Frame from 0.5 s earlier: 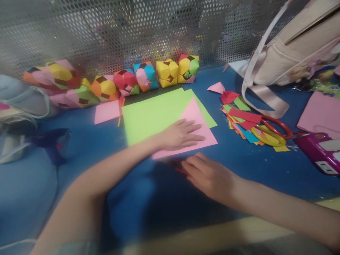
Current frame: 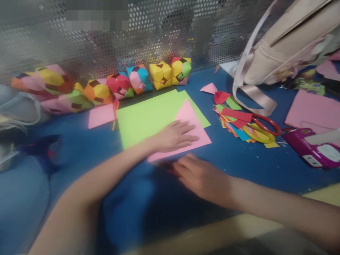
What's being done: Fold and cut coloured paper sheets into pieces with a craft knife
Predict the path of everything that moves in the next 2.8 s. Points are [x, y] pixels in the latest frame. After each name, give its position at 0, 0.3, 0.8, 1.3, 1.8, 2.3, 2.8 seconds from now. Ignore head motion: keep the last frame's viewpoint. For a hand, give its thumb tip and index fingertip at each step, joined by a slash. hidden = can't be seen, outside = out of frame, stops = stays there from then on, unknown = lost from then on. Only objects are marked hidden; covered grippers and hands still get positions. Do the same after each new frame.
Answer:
red craft knife: [169, 168] [167, 180] [227, 103] [238, 117] stops
narrow pink paper strip: hidden hidden hidden hidden hidden [183, 128] [195, 97]
left hand: [188, 146]/[197, 139] [188, 142]/[195, 137] [183, 130]/[188, 125] [180, 142]/[181, 122] [177, 143]/[181, 127] [176, 136]/[180, 120] [165, 103]/[162, 87]
right hand: [179, 173]/[177, 175] [181, 184]/[180, 186] [231, 112]/[228, 110] [196, 141]/[192, 128] [191, 142]/[189, 127] [193, 135]/[190, 122] [221, 107]/[229, 109]

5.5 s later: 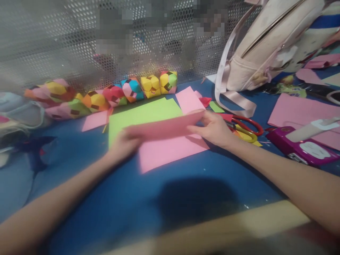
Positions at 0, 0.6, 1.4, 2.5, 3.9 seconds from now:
large folded pink paper sheet: [169, 140] [168, 148] stops
left hand: [140, 139]/[140, 136] [138, 155]/[144, 153] [141, 167]/[145, 166] [139, 161]/[142, 167] [138, 169]/[139, 176]
right hand: [188, 128]/[186, 120] [195, 141]/[188, 144] [200, 148]/[201, 154] [205, 148]/[209, 155] [206, 152]/[208, 157]

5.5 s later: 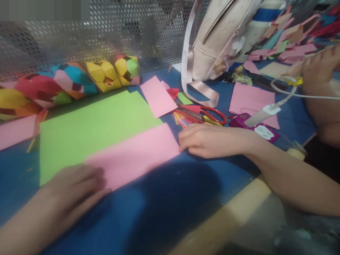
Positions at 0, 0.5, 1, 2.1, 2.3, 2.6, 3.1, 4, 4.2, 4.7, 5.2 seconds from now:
left hand: [100, 189]/[106, 188] [98, 185]/[120, 178] unknown
right hand: [188, 147]/[183, 158] [187, 145]/[181, 156] [190, 146]/[179, 155] [177, 139]/[179, 143] [175, 138]/[174, 139] [174, 136]/[177, 139] [174, 138]/[178, 140] [177, 135]/[179, 138] [173, 139]/[167, 143] [172, 149]/[162, 152] [159, 148]/[157, 155]

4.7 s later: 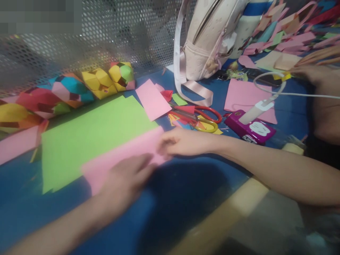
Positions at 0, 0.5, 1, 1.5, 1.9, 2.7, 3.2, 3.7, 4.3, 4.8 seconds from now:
large folded pink paper sheet: [129, 157] [123, 161] [121, 162] [128, 159] [133, 158] [128, 163] [129, 148] [92, 142] [121, 154] [123, 155]
left hand: [145, 172]/[154, 166] [144, 167]/[147, 172] [147, 163]/[153, 164] [141, 166]/[145, 149] [139, 172]/[129, 149] [109, 161]/[110, 158] [112, 148]/[116, 148] [62, 174]/[94, 169] [117, 179]/[121, 179] [81, 198]/[106, 186]
right hand: [167, 152]/[157, 155] [154, 151]/[152, 158] [154, 157]/[154, 159] [158, 157]/[140, 147] [157, 156]/[145, 142] [155, 133]/[154, 131] [146, 141]/[145, 143] [158, 127]/[154, 131] [138, 162]/[145, 164] [155, 157]/[158, 160]

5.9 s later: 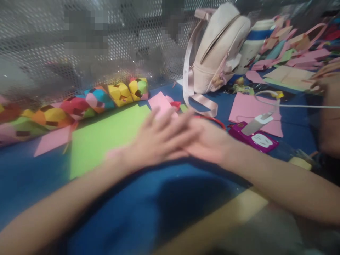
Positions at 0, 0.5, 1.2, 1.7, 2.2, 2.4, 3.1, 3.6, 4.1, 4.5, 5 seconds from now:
red craft knife: [190, 125] [190, 125] [190, 125] [190, 125] [190, 125] [190, 125] [187, 120] [199, 118] [199, 160] [199, 165] [187, 147]
large folded pink paper sheet: [117, 153] [117, 153] [150, 149] [143, 151] [143, 150] [143, 155] [144, 161] [144, 161] [148, 159] [140, 159] [126, 141]
left hand: [183, 147]/[193, 129] [132, 141]/[133, 130] [146, 159]/[148, 146] [140, 164]/[139, 148] [138, 164]/[136, 144] [129, 157]/[131, 141] [127, 156]/[133, 148] [125, 157]/[131, 148] [133, 160]/[142, 145] [142, 179]/[151, 166] [116, 166]/[132, 147]
right hand: [174, 119]/[158, 121] outside/[127, 245] [195, 171]/[185, 153] [164, 146]/[161, 140] [164, 142]/[160, 139] [161, 148]/[161, 148] [185, 126]/[182, 121] [198, 129]/[195, 122] [210, 163]/[195, 156] [210, 168]/[194, 164] [195, 151]/[176, 143]

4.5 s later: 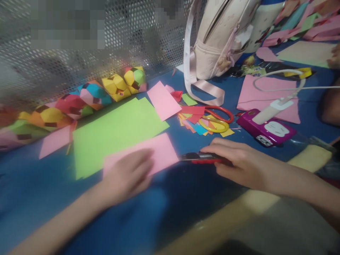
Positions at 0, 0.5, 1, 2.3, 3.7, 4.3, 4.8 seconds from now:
red craft knife: [206, 158] [193, 142] [184, 141] hidden [193, 143] stops
large folded pink paper sheet: [143, 157] [128, 141] [130, 152] [131, 158] [129, 149] stops
left hand: [148, 176]/[155, 162] [118, 167]/[132, 148] [150, 166]/[150, 153] [106, 172]/[123, 159] [152, 173]/[164, 154] [156, 167]/[165, 149] [157, 169]/[164, 148]
right hand: [217, 162]/[201, 157] [203, 147]/[180, 139] [190, 142]/[180, 139] [179, 159]/[165, 142] [199, 145]/[188, 140] [199, 146]/[188, 141] [202, 146]/[191, 143]

